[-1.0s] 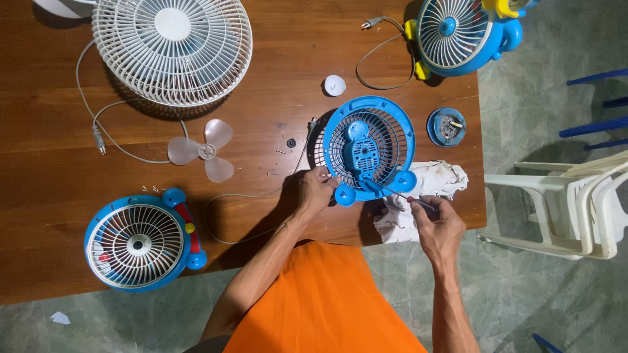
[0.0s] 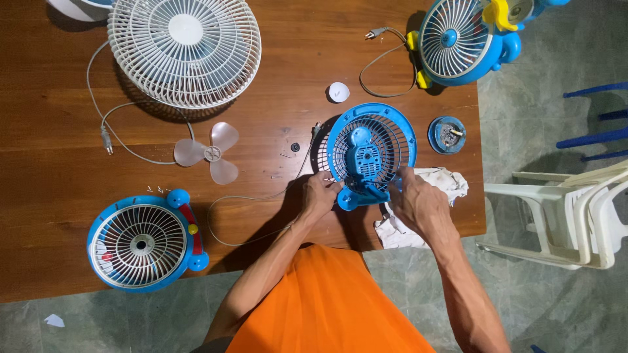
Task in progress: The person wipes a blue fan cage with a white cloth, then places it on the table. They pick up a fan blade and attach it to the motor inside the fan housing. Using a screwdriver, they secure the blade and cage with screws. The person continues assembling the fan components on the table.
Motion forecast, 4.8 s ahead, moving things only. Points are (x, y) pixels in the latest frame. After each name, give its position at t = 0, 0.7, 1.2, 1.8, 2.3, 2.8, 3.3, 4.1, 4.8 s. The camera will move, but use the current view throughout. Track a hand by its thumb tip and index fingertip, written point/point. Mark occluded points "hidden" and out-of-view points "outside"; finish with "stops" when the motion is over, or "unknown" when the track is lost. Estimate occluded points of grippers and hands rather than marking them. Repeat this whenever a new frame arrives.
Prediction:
right hand: (389, 184)/(401, 175) (387, 182)/(412, 188) (391, 185)/(406, 177) (391, 183)/(411, 186) (392, 182)/(414, 191) (392, 188)/(404, 178) (391, 186)/(408, 186) (392, 189)/(402, 182) (393, 190)/(407, 191)

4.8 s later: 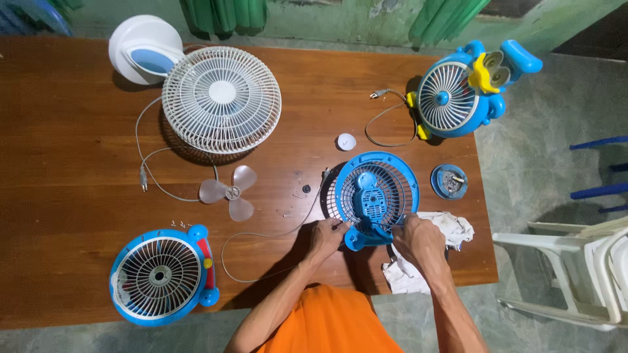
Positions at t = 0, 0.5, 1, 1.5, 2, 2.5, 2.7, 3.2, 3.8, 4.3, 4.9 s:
screwdriver with purple and red handle: (398, 226) (397, 226) (428, 229) (406, 229) (391, 214) (396, 228) (398, 231) (402, 229) (402, 235) (406, 234) (429, 239)
left hand: (349, 224)/(341, 224) (348, 223)/(341, 225) (324, 220)/(322, 220) (288, 220)/(285, 216) (277, 218)/(273, 213) (269, 222)/(267, 217) (259, 219)/(258, 214) (262, 212)/(260, 213) (273, 211)/(270, 210) (320, 214)/(322, 212) (347, 208)/(354, 211)
right hand: (395, 227)/(408, 228) (395, 227)/(403, 225) (434, 229)/(431, 231) (421, 239)/(411, 236) (408, 225)/(395, 224) (414, 241)/(401, 238) (416, 245)/(403, 240) (421, 244)/(409, 240) (419, 251)/(407, 249) (422, 248)/(414, 242) (448, 247)/(441, 239)

